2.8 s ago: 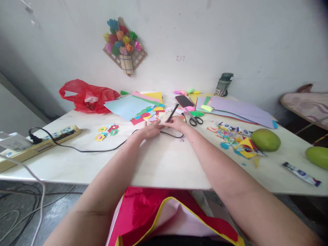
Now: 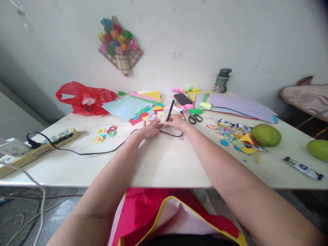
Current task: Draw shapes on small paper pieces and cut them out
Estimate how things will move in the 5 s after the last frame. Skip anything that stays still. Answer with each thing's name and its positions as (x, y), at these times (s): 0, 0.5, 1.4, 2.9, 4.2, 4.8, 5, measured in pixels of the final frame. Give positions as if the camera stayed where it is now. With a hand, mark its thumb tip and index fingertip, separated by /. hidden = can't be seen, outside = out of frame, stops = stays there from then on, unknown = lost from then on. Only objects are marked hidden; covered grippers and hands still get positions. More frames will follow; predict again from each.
left hand: (157, 133)/(164, 120) (156, 133)/(163, 121) (164, 130)/(167, 125) (169, 133)/(166, 126) stops

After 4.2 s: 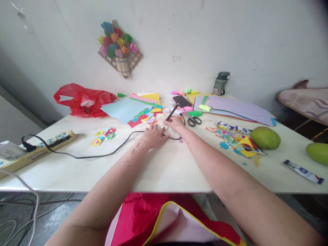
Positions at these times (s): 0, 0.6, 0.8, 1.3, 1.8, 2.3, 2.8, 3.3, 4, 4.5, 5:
left hand: (168, 135)/(165, 128) (169, 135)/(165, 128) (169, 136)/(165, 128) (169, 136)/(165, 128) (170, 136)/(165, 129) (172, 138)/(165, 128) (172, 139)/(165, 128) (172, 139)/(165, 128) (172, 139)/(165, 128) stops

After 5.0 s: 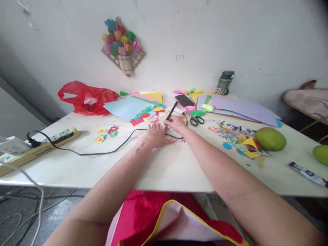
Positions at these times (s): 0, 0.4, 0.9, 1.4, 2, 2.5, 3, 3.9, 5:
left hand: (175, 140)/(166, 126) (176, 140)/(166, 126) (176, 141)/(166, 127) (176, 141)/(166, 127) (176, 141)/(165, 127) (176, 141)/(165, 126) (177, 141)/(166, 127) (169, 133)/(165, 127) (166, 132)/(165, 126)
right hand: (162, 121)/(165, 124) (162, 122)/(165, 124) (161, 123)/(164, 125) (161, 122)/(165, 125) (162, 122)/(164, 124) (162, 122)/(164, 123) (162, 120)/(165, 123) (168, 116)/(168, 119) (163, 123)/(164, 126)

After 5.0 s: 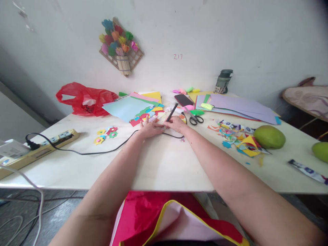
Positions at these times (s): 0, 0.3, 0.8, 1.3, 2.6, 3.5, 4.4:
black pen: (172, 113) (172, 113) (172, 113) (171, 113) (171, 113) (171, 112) (180, 108)
right hand: (162, 123)/(163, 126) (162, 124)/(163, 127) (162, 124)/(163, 126) (162, 124)/(163, 127) (162, 124)/(164, 126) (163, 123)/(164, 126) (167, 116)/(168, 119)

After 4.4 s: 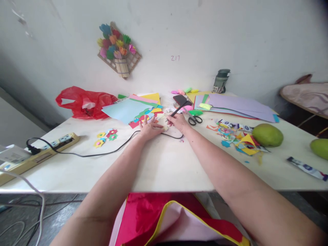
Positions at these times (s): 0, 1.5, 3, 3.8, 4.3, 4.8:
black pen: (178, 109) hidden (180, 115) (188, 113) (188, 113) (183, 115)
small lilac paper piece: hidden (165, 122) (166, 121) (178, 116) (178, 115) (174, 119)
left hand: (165, 130)/(163, 127) (162, 121)/(160, 126) (154, 117)/(155, 123) (157, 119)/(156, 123) (157, 121)/(157, 123) (159, 123)/(160, 124)

